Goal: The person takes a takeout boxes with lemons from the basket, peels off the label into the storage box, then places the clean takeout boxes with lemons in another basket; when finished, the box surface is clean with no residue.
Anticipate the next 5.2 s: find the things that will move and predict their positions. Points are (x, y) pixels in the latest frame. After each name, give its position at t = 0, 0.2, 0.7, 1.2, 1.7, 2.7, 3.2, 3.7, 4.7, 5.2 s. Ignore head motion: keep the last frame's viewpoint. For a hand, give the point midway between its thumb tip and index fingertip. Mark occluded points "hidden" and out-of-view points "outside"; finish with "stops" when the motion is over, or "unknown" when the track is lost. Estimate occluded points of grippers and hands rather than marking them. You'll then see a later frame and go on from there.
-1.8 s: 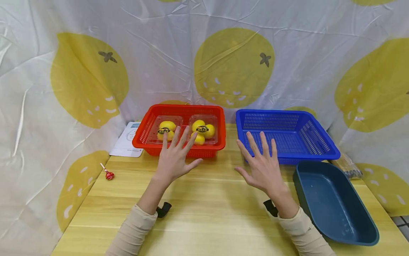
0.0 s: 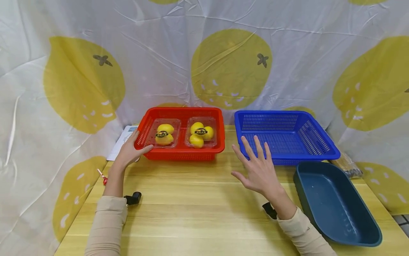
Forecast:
black and gold label sticker: (201, 132) (201, 132) (201, 132) (201, 132) (201, 132) (198, 131) (193, 131) (192, 130) (191, 129) (195, 126)
right hand: (228, 160) (226, 159) (215, 135) (204, 128) (200, 123) (200, 131) (199, 131) (197, 127) (196, 125) (203, 123)

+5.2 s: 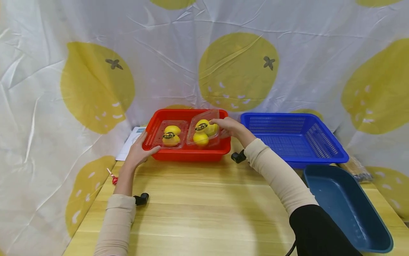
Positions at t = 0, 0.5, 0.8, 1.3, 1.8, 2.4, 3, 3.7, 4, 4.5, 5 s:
clear plastic box with three lemons: (204, 129) (210, 129) (217, 132) (229, 147) (236, 175) (240, 192) stops
black and gold label sticker: (201, 127) (208, 125) (215, 127) (228, 146) (235, 176) (239, 193) stops
left hand: (148, 138) (147, 138) (148, 138) (148, 137) (148, 137) (148, 137) (148, 137) (148, 137) (146, 135) (141, 137) (151, 149)
right hand: (209, 124) (218, 128) (227, 130) (241, 150) (246, 175) (249, 193) stops

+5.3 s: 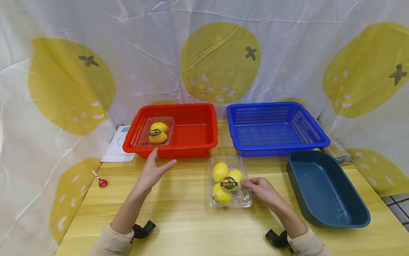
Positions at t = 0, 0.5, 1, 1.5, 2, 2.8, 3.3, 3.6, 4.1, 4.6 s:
left hand: (161, 153) (191, 162) (207, 168) (211, 170) stops
right hand: (237, 185) (238, 185) (238, 185) (238, 184) (238, 184) (231, 171) (226, 181) stops

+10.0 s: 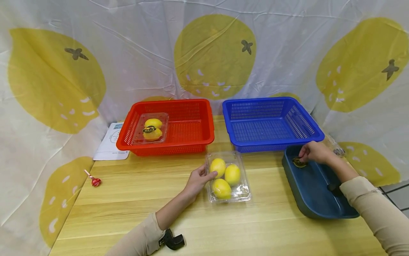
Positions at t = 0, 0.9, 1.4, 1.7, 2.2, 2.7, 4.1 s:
right hand: (297, 160) (293, 163) (294, 162) (294, 159) (294, 160) (285, 156) (234, 170)

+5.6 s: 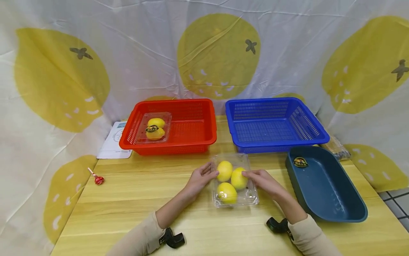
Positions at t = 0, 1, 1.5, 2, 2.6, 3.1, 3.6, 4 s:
clear plastic box with three lemons: (234, 181) (247, 186) (248, 187) (248, 188) (249, 188) (251, 188) (259, 188) (269, 177)
left hand: (211, 166) (231, 145) (237, 128) stops
right hand: (240, 178) (252, 183) (253, 181) (254, 182) (255, 183) (256, 183) (267, 184) (279, 171)

